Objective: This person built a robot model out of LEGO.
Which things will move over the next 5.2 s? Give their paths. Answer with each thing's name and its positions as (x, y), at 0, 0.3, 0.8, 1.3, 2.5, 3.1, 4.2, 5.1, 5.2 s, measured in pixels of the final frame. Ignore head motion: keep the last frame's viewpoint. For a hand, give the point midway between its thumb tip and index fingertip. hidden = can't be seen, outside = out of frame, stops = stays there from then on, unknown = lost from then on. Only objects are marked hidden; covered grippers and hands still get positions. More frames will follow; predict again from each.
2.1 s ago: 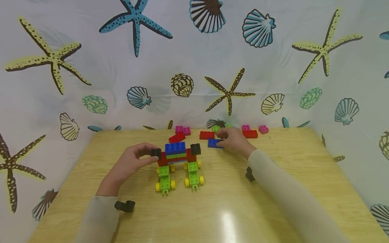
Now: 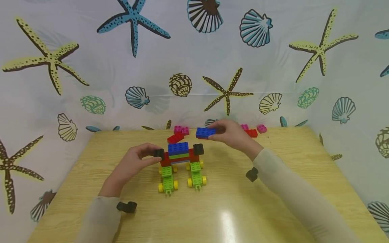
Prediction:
LEGO robot model on green wheeled feet: (181, 164) (184, 164) (190, 168) (192, 169) (192, 169) (192, 169) (208, 167) (220, 159) (220, 159)
blue 2x4 brick: (206, 133) (198, 134) (189, 142) (190, 147) (190, 150) (191, 150) (209, 147) (222, 140) (221, 140)
left hand: (155, 150) (158, 151) (164, 153) (166, 154) (166, 154) (166, 154) (183, 153) (194, 145) (194, 145)
right hand: (196, 132) (190, 132) (183, 139) (183, 143) (179, 145) (181, 148) (202, 147) (216, 141) (216, 141)

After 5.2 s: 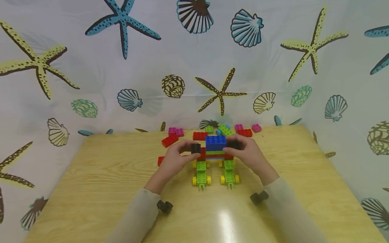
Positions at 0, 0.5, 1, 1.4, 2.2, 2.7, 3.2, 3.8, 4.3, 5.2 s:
right hand: (211, 142) (211, 142) (211, 143) (211, 143) (211, 143) (220, 137) (230, 132) (232, 129) (230, 132) (232, 134)

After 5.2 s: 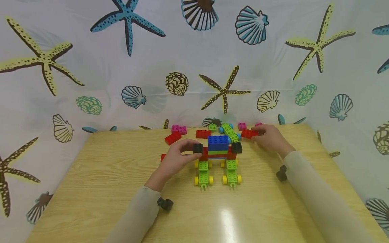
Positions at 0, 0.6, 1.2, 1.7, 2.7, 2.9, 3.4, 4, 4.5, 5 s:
red 2x4 brick: (249, 134) (238, 128) (229, 135) stops
right hand: (235, 132) (224, 129) (218, 134) (217, 135) (216, 136) (210, 135) (205, 136) stops

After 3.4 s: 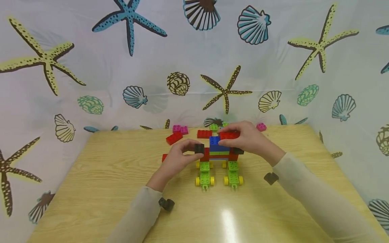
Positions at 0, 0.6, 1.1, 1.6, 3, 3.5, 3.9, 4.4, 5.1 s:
red 2x4 brick: (174, 138) (174, 138) (174, 138) (175, 137) (183, 133) (198, 132) (206, 137) (210, 137) (209, 138)
left hand: (192, 147) (181, 137) (163, 133) (166, 135) (171, 131) (183, 130) (190, 134) (194, 135) (194, 136)

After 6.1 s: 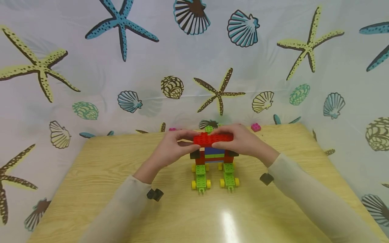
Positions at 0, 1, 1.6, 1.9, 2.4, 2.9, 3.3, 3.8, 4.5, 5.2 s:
LEGO robot model on green wheeled feet: (215, 163) (207, 165) (180, 166) (177, 166) (177, 166) (177, 165) (176, 166) (180, 165) (196, 164) (204, 164)
blue 2x4 brick: (211, 148) (207, 151) (179, 151) (175, 151) (176, 151) (176, 150) (176, 151) (179, 151) (195, 150) (204, 150)
red 2x4 brick: (224, 138) (216, 142) (187, 142) (184, 142) (183, 142) (184, 141) (183, 142) (187, 142) (204, 141) (214, 143)
red 2x4 brick: (204, 140) (195, 143) (165, 145) (162, 144) (161, 145) (162, 144) (162, 145) (165, 145) (183, 143) (191, 143)
red 2x4 brick: (200, 136) (200, 136) (200, 136) (200, 136) (200, 136) (201, 138) (202, 137) (203, 127) (201, 121) (201, 136)
left hand: (190, 139) (189, 142) (163, 143) (159, 143) (159, 143) (159, 143) (159, 143) (162, 142) (178, 142) (187, 141)
right hand: (201, 139) (211, 135) (201, 130) (194, 130) (191, 132) (194, 136) (195, 134) (197, 127) (196, 123) (197, 134)

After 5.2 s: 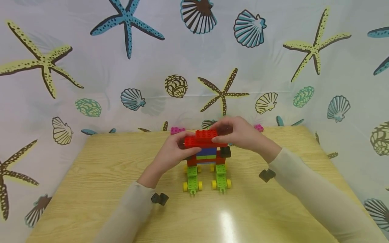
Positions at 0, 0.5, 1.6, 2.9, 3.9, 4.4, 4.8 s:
LEGO robot model on green wheeled feet: (207, 164) (206, 164) (207, 164) (224, 162) stops
blue 2x4 brick: (207, 150) (206, 150) (206, 150) (225, 149) stops
red 2x4 brick: (218, 143) (217, 144) (218, 144) (234, 143) hidden hidden hidden
red 2x4 brick: (194, 142) (193, 142) (194, 141) (211, 141) stops
red 2x4 brick: (207, 136) (206, 136) (206, 137) (223, 137) (219, 135) stops
left hand: (190, 140) (187, 134) (188, 136) (196, 138) (158, 135) (165, 128) (168, 131)

